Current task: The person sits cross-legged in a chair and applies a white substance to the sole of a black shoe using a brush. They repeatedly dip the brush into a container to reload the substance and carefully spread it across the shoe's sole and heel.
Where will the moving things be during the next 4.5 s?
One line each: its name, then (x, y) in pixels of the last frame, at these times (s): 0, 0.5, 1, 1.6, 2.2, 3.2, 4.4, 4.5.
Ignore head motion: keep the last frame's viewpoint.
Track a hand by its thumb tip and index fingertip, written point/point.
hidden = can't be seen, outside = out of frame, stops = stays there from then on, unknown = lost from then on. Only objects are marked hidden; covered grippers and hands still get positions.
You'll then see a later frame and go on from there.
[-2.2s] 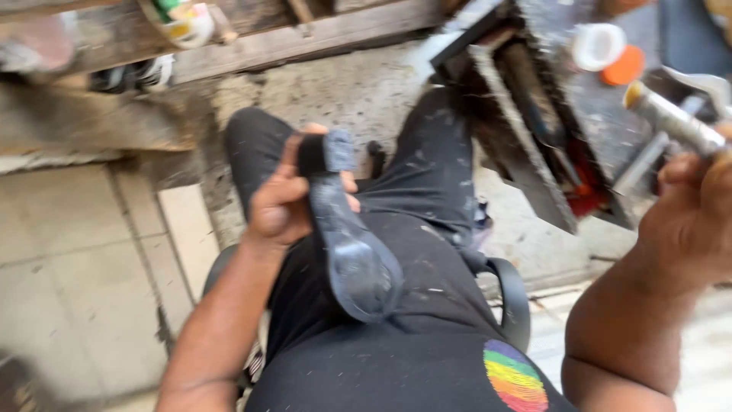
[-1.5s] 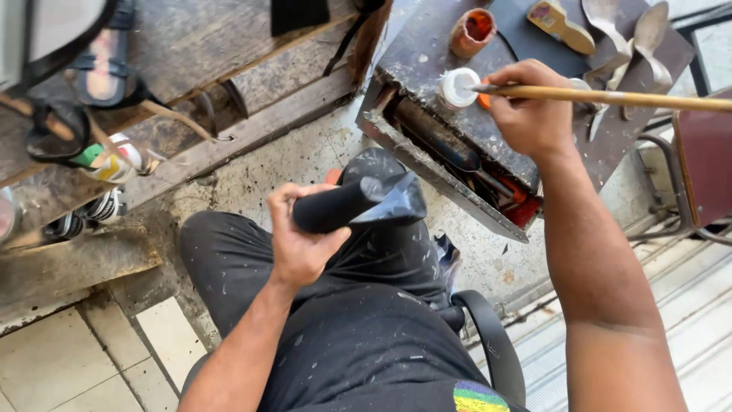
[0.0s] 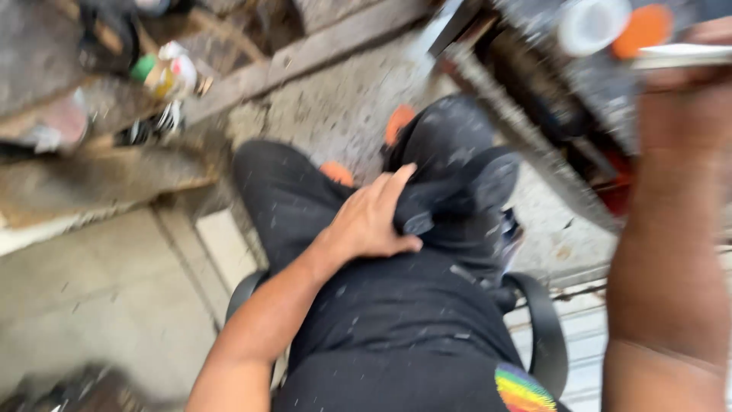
long wooden-handled paintbrush: (703, 54) (553, 286) (512, 291) (499, 292) (520, 256) (495, 287) (505, 293) (510, 289)
left hand: (416, 246)/(411, 165) (399, 222)/(405, 163) (393, 229)/(406, 169) (404, 221)/(404, 175) (395, 224)/(404, 176) (406, 213)/(405, 176) (426, 249)/(402, 173) (429, 264)/(402, 173)
right hand: (709, 35)/(704, 61) (483, 246)/(497, 254) (437, 228)/(446, 230) (455, 228)/(464, 235) (451, 217)/(466, 221) (440, 230)/(446, 233) (448, 234)/(450, 240) (453, 232)/(461, 240)

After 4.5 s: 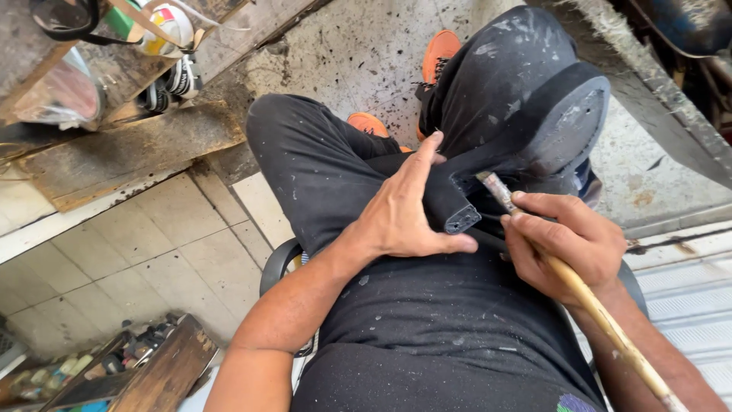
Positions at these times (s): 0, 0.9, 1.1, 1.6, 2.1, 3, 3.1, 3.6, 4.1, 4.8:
black high-heeled shoe sole: (515, 147) (515, 153) (509, 157) (494, 227) (455, 196) (440, 185) (435, 194) (438, 196) (437, 163) (397, 175)
long wooden-handled paintbrush: (583, 293) (619, 302) (619, 307) outside outside outside outside (561, 411) (538, 392) outside
left hand: (472, 249)/(436, 135) (471, 141)/(453, 166) (459, 161)/(457, 178) (378, 274)/(449, 198) (316, 278)/(412, 174) (307, 270)/(397, 168) (297, 285)/(395, 171) (304, 288)/(394, 170) (328, 228)/(398, 153) (318, 216)/(370, 158)
right hand: (505, 215)/(514, 225) (514, 217)/(523, 223) (519, 237)/(536, 245) (478, 320)/(490, 336) (437, 331)/(448, 346) (436, 317)/(437, 332) (435, 322)/(436, 336) (435, 319)/(443, 335) (439, 288)/(443, 305) outside

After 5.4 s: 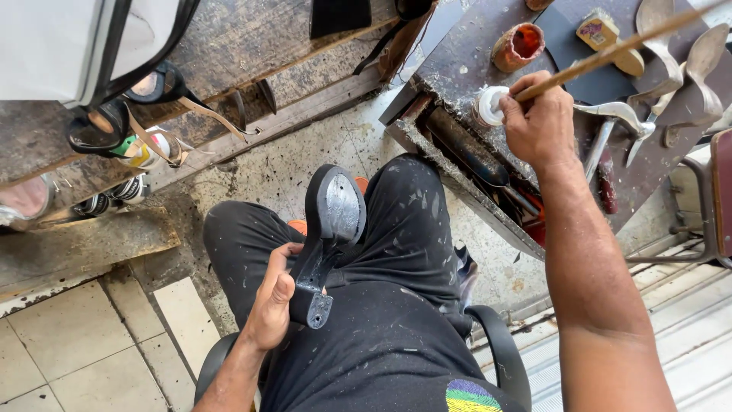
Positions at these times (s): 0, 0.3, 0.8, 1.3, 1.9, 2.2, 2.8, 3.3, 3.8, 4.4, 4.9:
black high-heeled shoe sole: (323, 243) (330, 248) (370, 255) (379, 253) stops
long wooden-handled paintbrush: (600, 57) (618, 80) (567, 141) (482, 231) (460, 310) (463, 276) (475, 296) (462, 301) (447, 260) (452, 300) (449, 316)
left hand: (285, 277)/(304, 249) (289, 280)/(312, 252) (340, 257)/(351, 261) (345, 248)/(356, 267) stops
right hand: (504, 98)/(513, 94) (552, 75)/(567, 76) (590, 136)/(575, 126) (427, 238)/(452, 228) (397, 275)/(416, 278) (394, 274)/(418, 264) (420, 258)/(449, 264) (389, 279)/(412, 275) (390, 271)/(413, 258) (383, 281)/(392, 287) (392, 273)/(398, 288)

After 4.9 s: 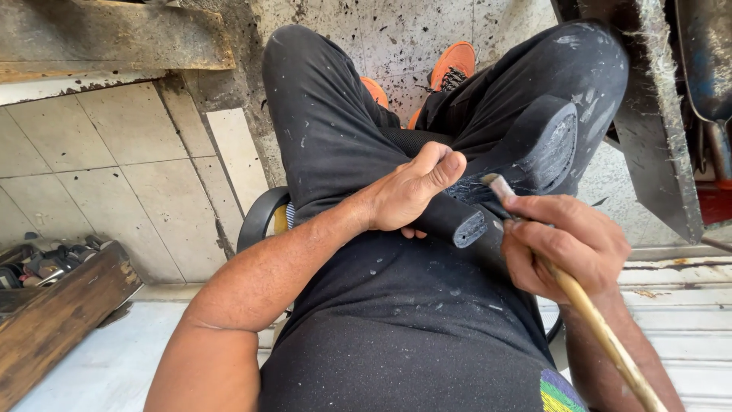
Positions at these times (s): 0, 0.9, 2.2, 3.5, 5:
black high-heeled shoe sole: (501, 172) (501, 173) (500, 179) (467, 157) (501, 149)
long wooden-handled paintbrush: (578, 300) (647, 289) (587, 261) outside outside
left hand: (462, 155)/(452, 179) (462, 159)/(449, 179) (452, 178)/(455, 163) (401, 167)/(432, 150) (458, 140)/(463, 144)
right hand: (513, 212)/(511, 233) (558, 200)/(568, 224) (483, 218)/(500, 226) outside (615, 100)/(643, 103)

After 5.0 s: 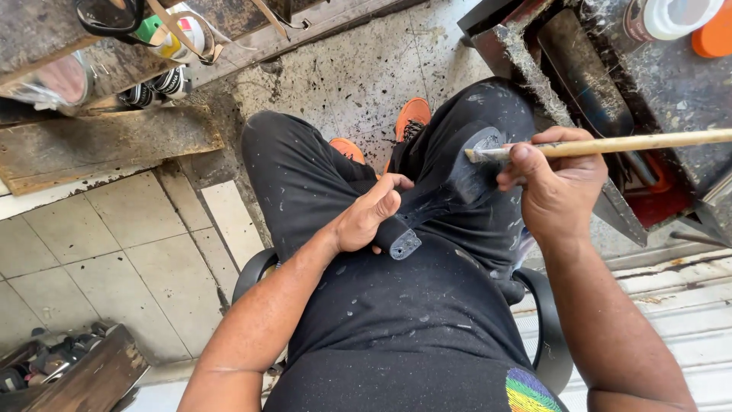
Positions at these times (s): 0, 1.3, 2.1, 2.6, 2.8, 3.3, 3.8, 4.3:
long wooden-handled paintbrush: (606, 145) (597, 142) (606, 167) (612, 140) (603, 165) (582, 206) (578, 222) (606, 134)
right hand: (517, 143)/(539, 142) (512, 131)/(545, 134) (507, 159)/(520, 158) (532, 129)/(547, 136) (519, 141)/(536, 153) (488, 183)/(513, 185) (473, 212)/(488, 209) (521, 125)/(550, 129)

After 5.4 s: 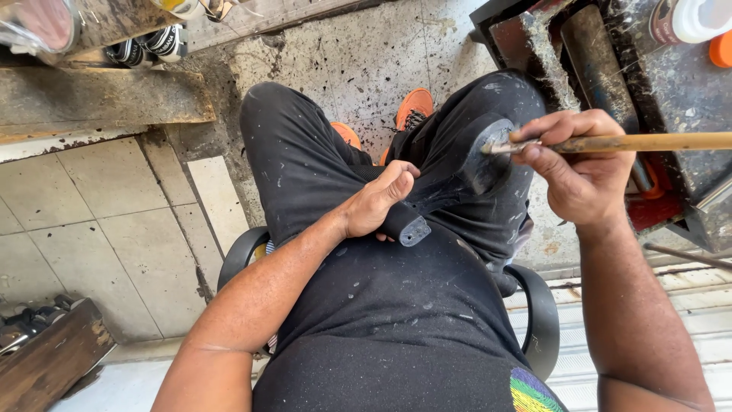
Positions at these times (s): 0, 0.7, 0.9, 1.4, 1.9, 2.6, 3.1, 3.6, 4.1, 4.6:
black high-heeled shoe sole: (451, 183) (450, 184) (452, 185) (450, 188) (449, 188) (450, 182) (436, 181) (433, 183) (434, 184) (446, 188)
long wooden-handled paintbrush: (620, 143) (584, 252) (507, 294) (604, 249) (592, 241) outside outside outside outside outside
left hand: (409, 173)/(418, 182) (410, 177)/(415, 187) (413, 177)/(418, 181) (411, 179)/(410, 192) (409, 179)/(410, 191) (405, 181)/(420, 171) (389, 191)/(411, 173) (388, 191)/(406, 173) (389, 196)/(407, 175) (402, 196)/(418, 176)
right hand: (527, 151)/(553, 140) (487, 192)/(500, 205) (460, 212)/(462, 219) (517, 182)/(553, 189) (480, 193)/(502, 198) outside (711, 5)/(724, 6) outside outside outside

